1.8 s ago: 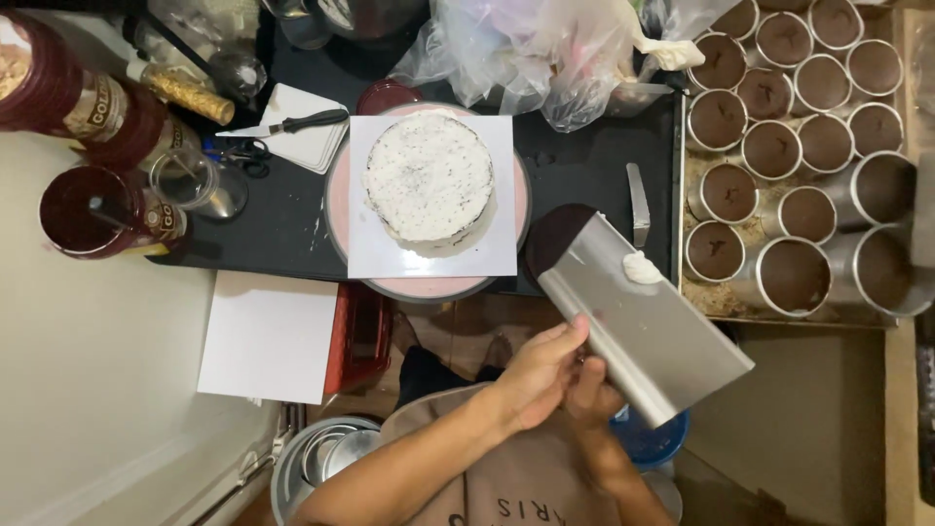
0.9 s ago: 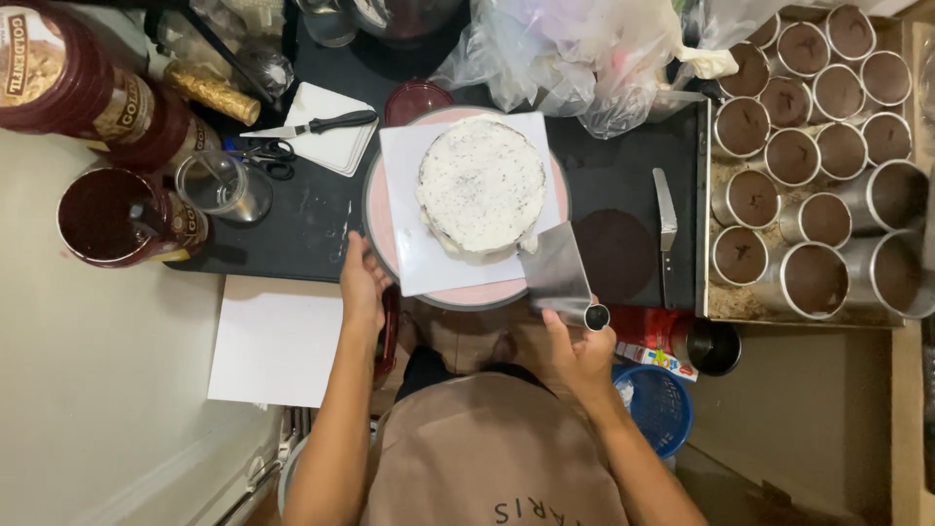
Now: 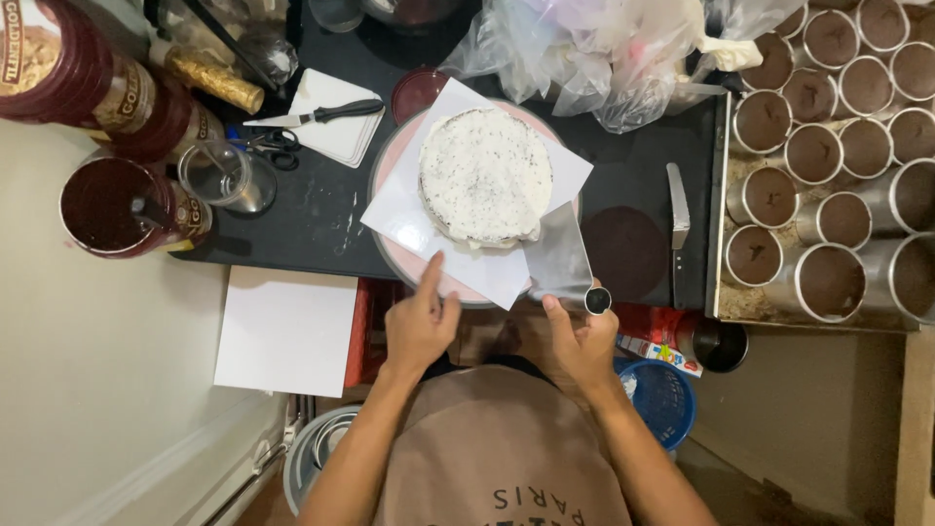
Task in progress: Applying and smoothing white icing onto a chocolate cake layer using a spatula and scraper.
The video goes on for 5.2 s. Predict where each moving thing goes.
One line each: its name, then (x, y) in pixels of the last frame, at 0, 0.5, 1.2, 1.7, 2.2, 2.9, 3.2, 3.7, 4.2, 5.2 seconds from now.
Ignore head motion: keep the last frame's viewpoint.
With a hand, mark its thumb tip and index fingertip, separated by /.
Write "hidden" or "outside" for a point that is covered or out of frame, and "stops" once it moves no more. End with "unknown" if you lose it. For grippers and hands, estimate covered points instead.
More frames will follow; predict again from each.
metal bench scraper: (567, 263) (570, 259) (567, 258) (572, 249) (576, 245) (567, 241) (564, 241) (564, 243) (565, 252) (571, 252)
left hand: (442, 293)/(424, 260) (467, 306)/(462, 259) (494, 305)/(473, 262) (488, 306)/(482, 272) (368, 237)/(310, 232) (396, 274)/(366, 260) (397, 281)/(369, 267) (374, 281)/(362, 268) (364, 276)/(366, 264) (362, 272)/(367, 259)
right hand: (549, 298)/(556, 279) (555, 296)/(563, 280) (553, 294)/(562, 275) (562, 288)/(562, 284) (566, 284)/(564, 284) (555, 277)/(560, 258) (552, 277)/(557, 258) (553, 280)/(558, 263) (552, 290)/(560, 266) (557, 294)/(565, 271)

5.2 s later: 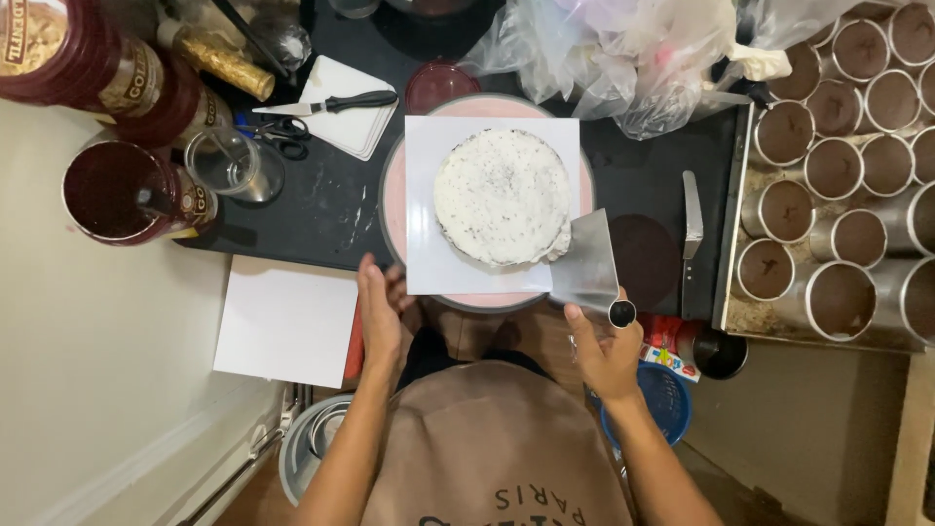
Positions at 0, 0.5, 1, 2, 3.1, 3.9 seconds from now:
metal bench scraper: (589, 266) (589, 277) (589, 273) (577, 272) (575, 284) (586, 285)
right hand: (572, 309)/(581, 285) (569, 316)/(580, 292) (566, 314)/(576, 290) (556, 312)/(562, 293) (553, 325)/(561, 302) (562, 324)/(573, 303)

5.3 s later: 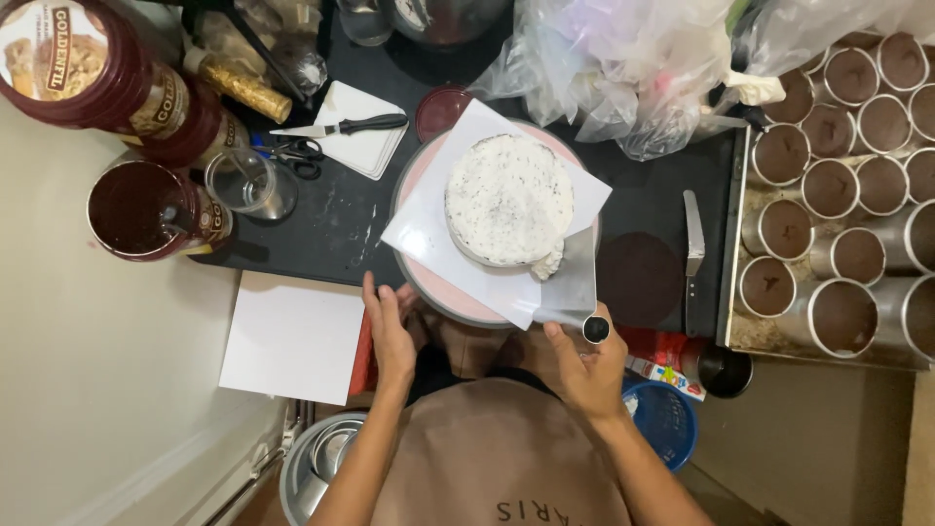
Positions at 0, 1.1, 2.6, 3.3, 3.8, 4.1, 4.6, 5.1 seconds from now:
metal bench scraper: (574, 285) (563, 291) (576, 293) (567, 290) (565, 290) (557, 293) (562, 295) (562, 309)
left hand: (383, 288)/(372, 273) (388, 296)/(392, 283) (391, 297)/(399, 286) (402, 299)/(400, 290) (398, 310)/(400, 293) (393, 311)/(390, 295) (394, 308)/(391, 293) (378, 329)/(388, 295)
right hand: (551, 324)/(557, 306) (542, 329)/(554, 305) (553, 337)/(564, 313) (548, 332)/(560, 306) (544, 332)/(553, 307) (538, 334)/(549, 310) (544, 340)/(553, 312) (544, 352)/(554, 325)

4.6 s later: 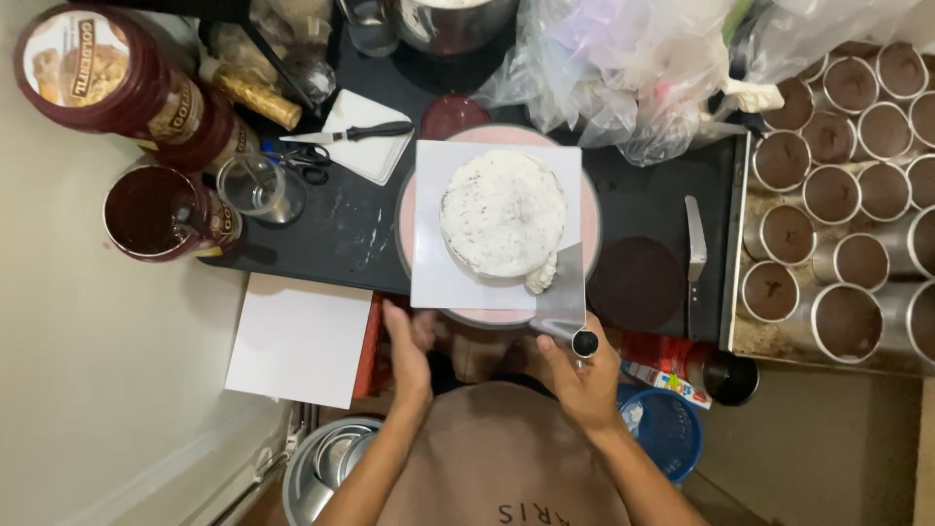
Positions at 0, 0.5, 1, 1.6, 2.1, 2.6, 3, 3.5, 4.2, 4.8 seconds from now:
left hand: (400, 312)/(397, 300) (384, 332)/(394, 301) (393, 319)/(395, 305) (403, 324)/(404, 308) (393, 314)/(388, 301) (393, 318)/(421, 321) (393, 314)/(385, 309) (397, 316)/(396, 303) (391, 331)/(403, 314) (406, 330)/(411, 314)

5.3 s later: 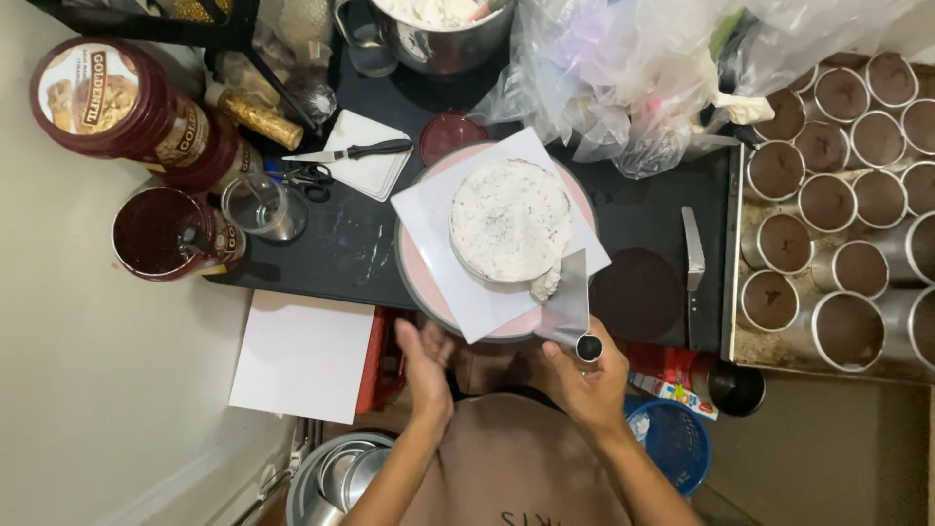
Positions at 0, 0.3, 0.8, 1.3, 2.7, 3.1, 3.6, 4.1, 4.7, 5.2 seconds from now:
metal bench scraper: (567, 302) (562, 302) (563, 305) (546, 319) (571, 309) (461, 320) (331, 335) (375, 330) (398, 333) (386, 321)
offset spatula with black handle: (695, 272) (695, 272) (695, 272) (695, 272) (695, 272) (695, 272) (691, 274) (723, 272) (610, 230) (579, 254)
left hand: (406, 332)/(412, 323) (399, 331)/(415, 326) (382, 326)/(397, 318) (423, 340)/(464, 341) (487, 371)/(472, 323) (399, 348)/(420, 317) (283, 338)/(336, 321) (328, 320)/(379, 314) (346, 331)/(384, 301) (334, 321)/(372, 291)
right hand: (547, 345)/(556, 319) (544, 345)/(555, 314) (545, 347)/(555, 319) (536, 361)/(547, 336) (586, 356)/(587, 336) (489, 386)/(491, 349) (682, 315)/(700, 307) (734, 316)/(729, 304) (654, 265)/(656, 238) (631, 283)/(628, 249)

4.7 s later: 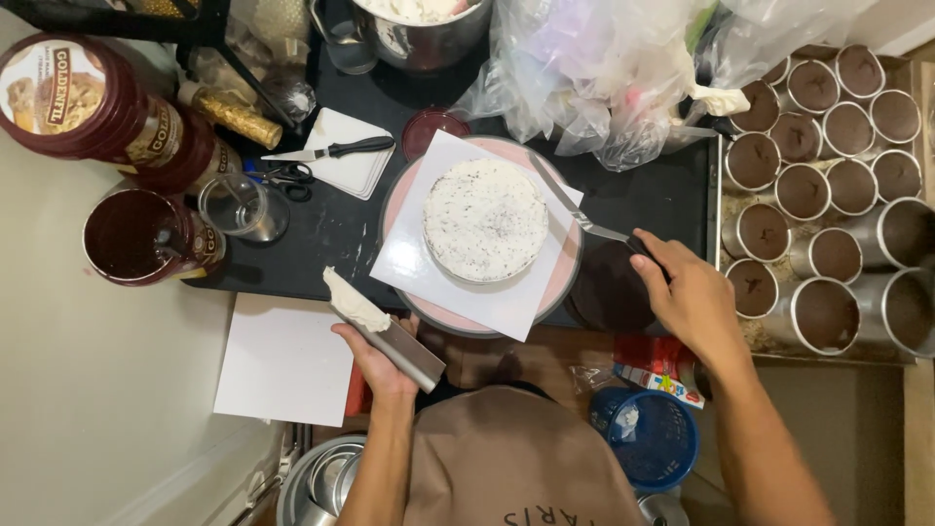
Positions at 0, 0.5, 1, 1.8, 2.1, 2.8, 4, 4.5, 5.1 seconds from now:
metal bench scraper: (384, 333) (372, 321) (354, 305) (388, 322) (380, 312) (378, 311) (379, 334) (393, 320) (364, 312)
offset spatula with black handle: (592, 226) (560, 252) (551, 254) (552, 292) (597, 218) (537, 264) (591, 204) (551, 192) (535, 266)
left hand: (331, 332)/(370, 301) (318, 322)/(357, 291) (294, 303)/(326, 271) (342, 290)/(387, 275) (329, 297)/(362, 279) (329, 305)/(358, 282) (324, 322)/(356, 297) (343, 314)/(372, 291) (308, 307)/(339, 282)
right hand: (637, 260)/(639, 233) (614, 278)/(611, 245) (616, 280)/(597, 281) (613, 309)/(607, 275) (650, 249)/(652, 222) (591, 293)/(587, 257) (642, 235)/(643, 208) (607, 213)/(603, 184) (599, 265)/(581, 241)

